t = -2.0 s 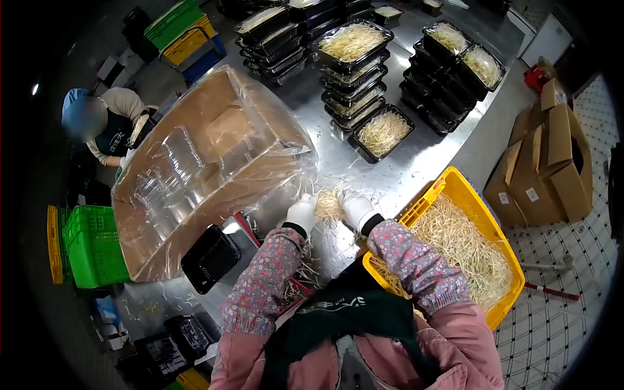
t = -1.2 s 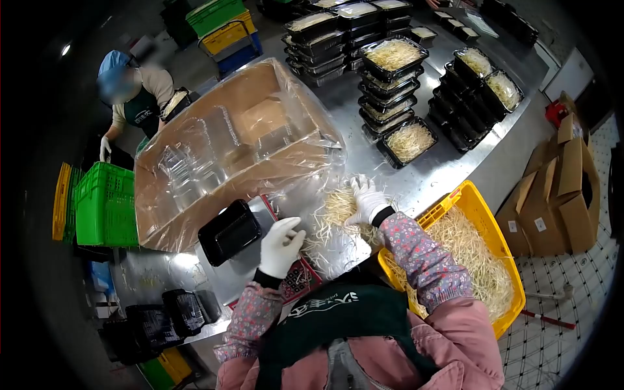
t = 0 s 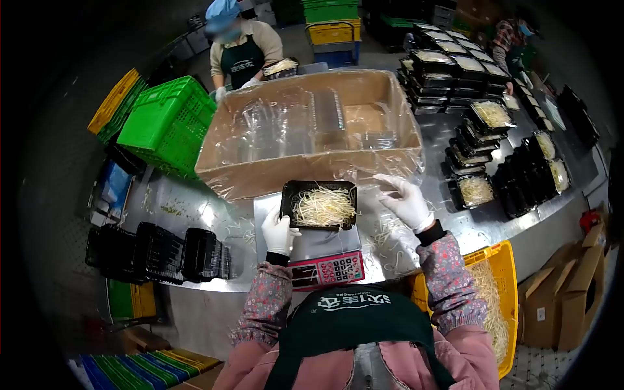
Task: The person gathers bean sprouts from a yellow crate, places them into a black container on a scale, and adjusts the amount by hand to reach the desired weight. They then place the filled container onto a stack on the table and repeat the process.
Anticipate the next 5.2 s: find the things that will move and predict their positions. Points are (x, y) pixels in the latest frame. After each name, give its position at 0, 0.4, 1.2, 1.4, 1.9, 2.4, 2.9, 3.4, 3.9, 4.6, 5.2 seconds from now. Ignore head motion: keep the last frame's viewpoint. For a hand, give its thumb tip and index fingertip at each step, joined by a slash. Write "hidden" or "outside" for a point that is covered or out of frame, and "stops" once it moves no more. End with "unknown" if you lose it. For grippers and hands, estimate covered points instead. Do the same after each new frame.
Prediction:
black plastic tray: (319, 205) (301, 210) (305, 211) (303, 210) (303, 209) (308, 207) stops
handful of bean sprouts: (323, 207) (323, 207) (285, 213) (293, 215) (294, 219) (299, 211) (309, 213) stops
large heap of bean sprouts: (489, 307) (489, 307) (489, 307) (489, 307) (489, 307) (489, 307) (489, 307) (489, 307) (487, 335) (486, 331) (478, 335)
left hand: (286, 218)/(285, 204) (273, 221)/(259, 206) (279, 229)/(268, 202) (279, 229)/(268, 203) (278, 230)/(271, 203) (276, 222)/(268, 200) (435, 283)/(444, 252) (464, 315)/(486, 290) (453, 321)/(462, 323) (472, 308)/(475, 307) (448, 313)/(458, 308)
right hand: (382, 199)/(378, 176) (322, 224)/(326, 197) (304, 210)/(302, 204) (312, 202)/(310, 195) (302, 214)/(293, 204) (302, 231)/(307, 220) (421, 337)/(421, 329) (487, 328)/(502, 320) (467, 339)/(472, 327) (500, 342)/(498, 341) (479, 353)/(487, 347)

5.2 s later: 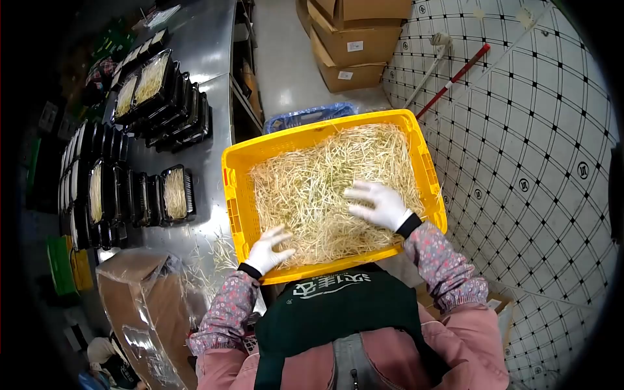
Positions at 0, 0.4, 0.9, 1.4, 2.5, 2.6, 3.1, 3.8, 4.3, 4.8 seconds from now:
handful of bean sprouts: hidden hidden hidden hidden hidden hidden (304, 216) (308, 198) (276, 198) (233, 235)
large heap of bean sprouts: (333, 197) (334, 193) (334, 193) (333, 195) (334, 192) (334, 192) (314, 191) stops
left hand: (293, 253)/(291, 234) (314, 264)/(301, 224) (293, 250)/(282, 230) (306, 257)/(289, 233) (306, 242)/(298, 209) (301, 245)/(279, 219) (305, 242)/(294, 233) outside outside outside
right hand: (352, 213)/(348, 193) (337, 250)/(325, 219) (350, 224)/(341, 203) (339, 219)/(329, 184) (332, 215)/(328, 187) (329, 210)/(327, 178) (318, 239)/(302, 207) (321, 203)/(307, 187) (290, 217)/(271, 195) (244, 253)/(219, 229)

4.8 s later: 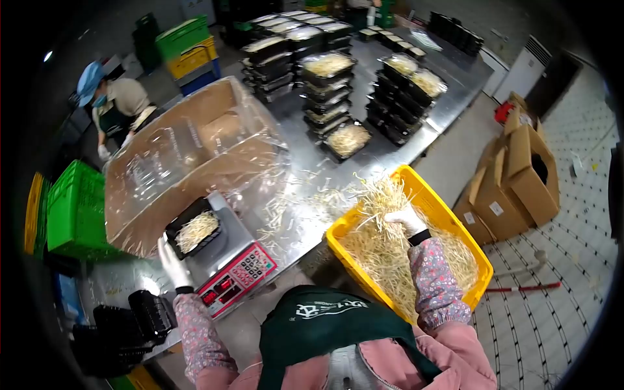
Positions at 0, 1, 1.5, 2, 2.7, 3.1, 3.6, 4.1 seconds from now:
black plastic tray: (151, 314) (151, 314) (151, 314) (151, 314) (151, 314) (146, 314) (156, 213) (281, 182)
handful of bean sprouts: (382, 203) (189, 225) (194, 220) (204, 220) stops
small tuft of bean sprouts: hidden hidden hidden (221, 197) (297, 180) (265, 161) (215, 114) (281, 192)
left hand: (168, 247)/(162, 238) (181, 224)/(174, 212) (191, 226)/(177, 211) (197, 224)/(187, 213) (137, 301)/(125, 313) (157, 320)/(154, 320) (167, 248)/(163, 238) (236, 219)/(228, 196)
right hand: (385, 218)/(383, 190) (193, 232)/(185, 219) (203, 233)/(192, 220) (228, 213)/(226, 204) (304, 180)/(307, 177) (274, 164)/(278, 165) (217, 127)/(215, 121) (295, 165)/(286, 158)

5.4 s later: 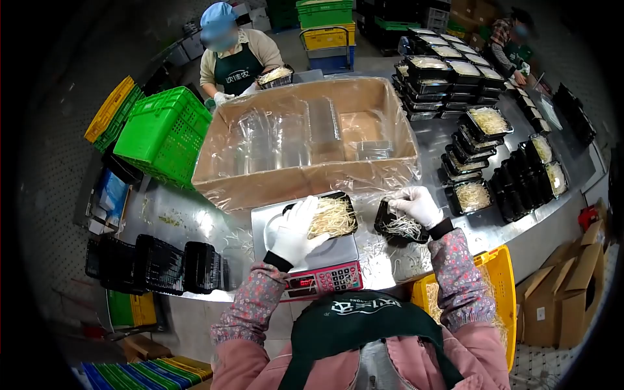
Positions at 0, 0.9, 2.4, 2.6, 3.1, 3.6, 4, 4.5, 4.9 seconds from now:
black plastic tray: (324, 217) (318, 219) (320, 220) (320, 220) (320, 220) (318, 220) (317, 224) (338, 216) (391, 216)
clear plastic lid: hidden hidden (380, 120) (368, 141) (323, 218) (317, 219) (317, 222) (338, 215) (392, 215)
handful of bean sprouts: (329, 217) (329, 217) (329, 217) (329, 217) (329, 217) (318, 221) (317, 225) (338, 217) (391, 217)
left hand: (324, 235)/(313, 199) (299, 217)/(294, 196) (329, 219)/(319, 197) (278, 203)/(266, 186) (296, 216)/(292, 205) (285, 213)/(286, 209) (283, 218)/(285, 219) (317, 246)/(311, 243) (363, 240)/(355, 235)
right hand: (391, 203)/(390, 203) (337, 214)/(337, 189) (389, 111)/(385, 102) (394, 128)/(391, 103) (353, 198)/(354, 188) (336, 196)/(337, 197) (342, 199)/(346, 202) (373, 223)/(381, 221) (425, 224)/(427, 229)

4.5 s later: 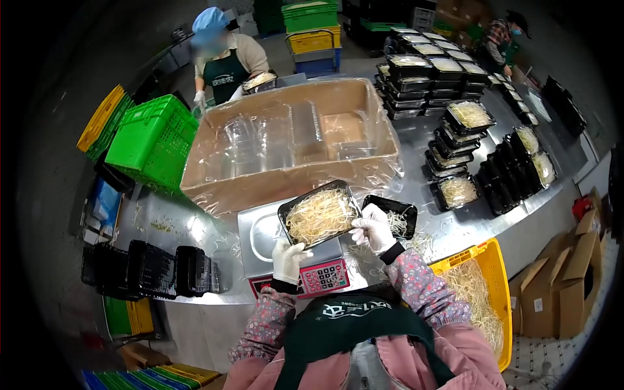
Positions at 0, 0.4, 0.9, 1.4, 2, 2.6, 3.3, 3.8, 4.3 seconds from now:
black plastic tray: (320, 214) (373, 213) (432, 205) (466, 183) stops
clear plastic lid: (320, 214) (373, 212) (433, 204) (466, 182) stops
handful of bean sprouts: (320, 215) (375, 213) (434, 205) (467, 182) stops
large heap of bean sprouts: (476, 300) (476, 300) (476, 300) (476, 300) (476, 300) (476, 300) (495, 346) (503, 344) (479, 338)
left hand: (300, 244)/(295, 242) (345, 237)/(337, 233) (406, 243)/(403, 234) (378, 242)/(378, 234) (437, 305)/(446, 294) (465, 353)/(463, 339) (476, 335)/(460, 336) (477, 326)/(480, 340) (452, 287)/(443, 282)
right hand: (354, 220)/(362, 218) (407, 219)/(410, 225) (444, 216)/(448, 220) (476, 194)/(475, 199) (487, 352)/(497, 356) (492, 339)/(493, 347) (486, 348)/(492, 347) (472, 363)/(497, 356) (459, 359)/(463, 348)

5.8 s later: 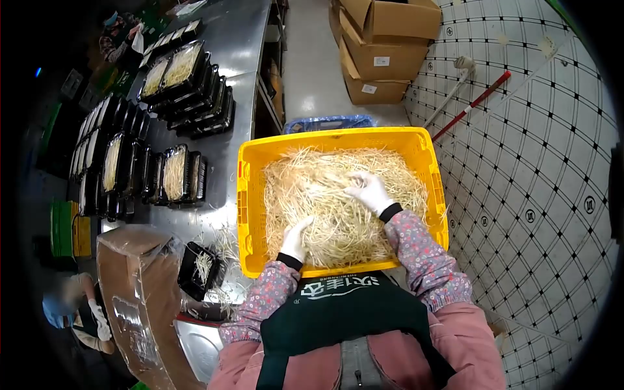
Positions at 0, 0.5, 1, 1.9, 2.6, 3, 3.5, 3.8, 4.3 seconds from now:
left hand: (310, 224)/(311, 216) (285, 232)/(286, 225) (279, 232)/(288, 227) (280, 232)/(289, 229) (283, 234)/(288, 228) (296, 234)/(264, 215) (367, 213)/(374, 202) (369, 225)/(383, 214) (317, 236)/(317, 224)
right hand: (346, 192)/(346, 177) (339, 201)/(338, 172) (358, 242)/(346, 225) (388, 227)/(391, 194) (383, 211)/(387, 191) (402, 222)/(423, 177) (408, 224)/(409, 209) (410, 212)/(413, 198) (379, 234)/(397, 195)

